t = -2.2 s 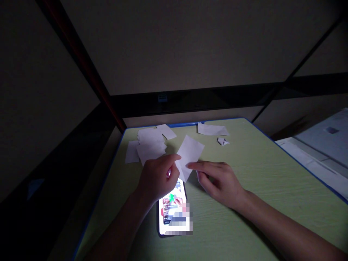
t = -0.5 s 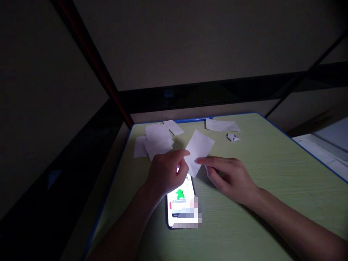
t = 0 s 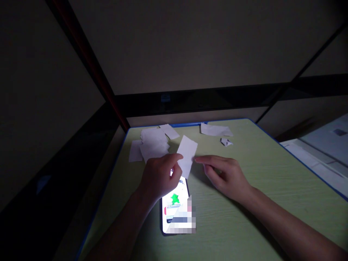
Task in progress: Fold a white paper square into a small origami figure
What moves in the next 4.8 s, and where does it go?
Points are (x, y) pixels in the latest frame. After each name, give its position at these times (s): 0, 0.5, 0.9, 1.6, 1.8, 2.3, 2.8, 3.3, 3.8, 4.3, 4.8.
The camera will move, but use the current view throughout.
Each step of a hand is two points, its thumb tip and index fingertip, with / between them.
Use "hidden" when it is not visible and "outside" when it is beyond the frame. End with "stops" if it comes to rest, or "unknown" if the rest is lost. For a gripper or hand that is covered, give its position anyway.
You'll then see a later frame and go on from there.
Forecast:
small folded origami figure: (226, 142) (227, 141) (224, 143) (222, 143) (222, 143) (219, 143) (218, 142) (217, 142) (217, 142) (215, 142) (213, 142)
right hand: (208, 165)/(197, 160) (224, 145)/(231, 136) (232, 143)/(233, 130) (238, 145)/(231, 143) (236, 144)/(230, 142) (234, 145)/(227, 144) (233, 145)/(224, 143) (232, 146)/(222, 143) (232, 147)/(222, 143) (230, 147)/(222, 141) (228, 147)/(220, 144)

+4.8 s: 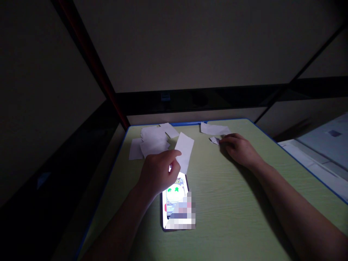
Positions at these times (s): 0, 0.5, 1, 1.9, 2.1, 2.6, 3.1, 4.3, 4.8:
white paper sheet: (184, 152) (184, 151) (184, 151) (173, 135) (174, 133) (180, 137) (182, 141) (189, 168) (187, 171)
left hand: (174, 160)/(181, 156) (174, 160)/(181, 156) (174, 160)/(181, 156) (162, 152)/(169, 147) (161, 150)/(166, 143) (166, 148)/(168, 139) (172, 149)/(173, 140) (179, 161)/(180, 154) (178, 157)/(178, 159)

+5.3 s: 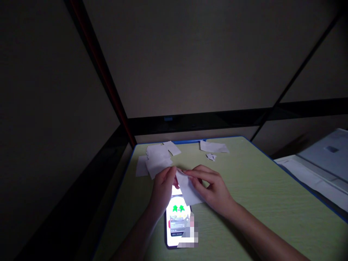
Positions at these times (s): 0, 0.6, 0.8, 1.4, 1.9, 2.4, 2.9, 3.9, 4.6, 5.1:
white paper sheet: (188, 188) (187, 187) (188, 187) (188, 188) (187, 185) (189, 190) (186, 193) (187, 187) (191, 184) (187, 179)
left hand: (177, 168)/(180, 178) (181, 171)/(184, 170) (183, 173)/(184, 168) (181, 171)/(183, 172) (183, 172)/(181, 181) (185, 175)/(183, 184) (182, 172)/(184, 177) (182, 172)/(181, 178) (185, 174)/(187, 175) (184, 174)/(185, 174)
right hand: (193, 179)/(182, 173) (193, 182)/(182, 172) (193, 183)/(182, 173) (190, 178)/(188, 173) (190, 175)/(192, 180) (189, 176)/(193, 180) (188, 181)/(192, 185) (187, 184)/(188, 172) (192, 172)/(189, 170) (194, 169)/(198, 175)

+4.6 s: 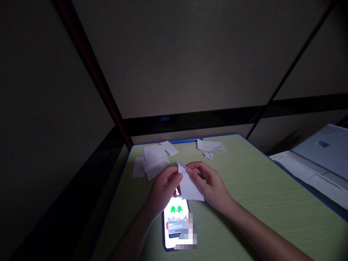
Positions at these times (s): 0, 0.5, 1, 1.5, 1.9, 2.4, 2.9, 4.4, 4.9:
white paper sheet: (188, 185) (184, 180) (186, 186) (190, 190) (185, 187) (185, 192) (188, 194) (185, 181) (187, 183)
left hand: (181, 175)/(184, 175) (181, 175)/(182, 174) (181, 175)/(182, 181) (186, 179)/(187, 184) (181, 177)/(180, 183) (186, 180)/(183, 189) (187, 179)/(186, 189) (175, 169)/(177, 179) (183, 177)/(184, 183)
right hand: (189, 172)/(186, 170) (190, 169)/(194, 175) (190, 171)/(190, 170) (191, 172)/(189, 168) (188, 174)/(190, 180) (189, 173)/(189, 182) (189, 173)/(189, 176) (190, 173)/(191, 174) (193, 172)/(189, 171)

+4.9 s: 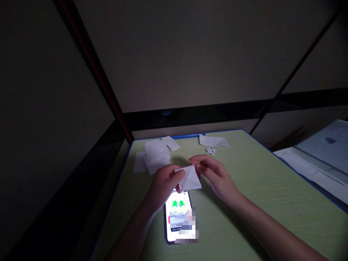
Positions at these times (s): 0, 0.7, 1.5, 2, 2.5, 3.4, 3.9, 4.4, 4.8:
white paper sheet: (189, 178) (186, 173) (191, 179) (191, 182) (186, 180) (184, 172) (186, 170) (196, 183) (189, 174)
left hand: (186, 172)/(186, 178) (186, 174)/(190, 173) (190, 178)/(193, 179) (186, 173)/(186, 176) (179, 169)/(181, 173) (179, 166)/(178, 177) (184, 171)/(185, 180) (192, 181)/(194, 192) (186, 173)/(188, 184)
right hand: (196, 167)/(191, 166) (190, 170)/(194, 174) (188, 172)/(187, 172) (189, 172)/(188, 176) (188, 172)/(187, 179) (188, 170)/(197, 182) (191, 168)/(194, 175) (190, 171)/(191, 175) (191, 168)/(192, 174)

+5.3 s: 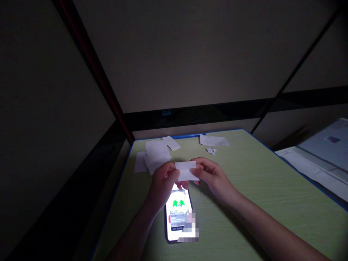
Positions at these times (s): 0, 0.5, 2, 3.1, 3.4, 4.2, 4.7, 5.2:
white paper sheet: (186, 171) (192, 175) (187, 171) (189, 174) (188, 179) (191, 182) (190, 181) (188, 171)
left hand: (181, 171)/(182, 173) (189, 174)/(190, 178) (189, 175)/(192, 181) (188, 174)/(190, 173) (184, 172)/(184, 172) (186, 175)/(186, 180) (186, 175)/(185, 184) (187, 173)/(188, 184)
right hand: (191, 170)/(191, 169) (195, 172)/(192, 172) (192, 173)/(188, 176) (194, 172)/(197, 178) (193, 173)/(197, 181) (195, 174)/(196, 181) (193, 174)/(199, 185) (192, 170)/(198, 182)

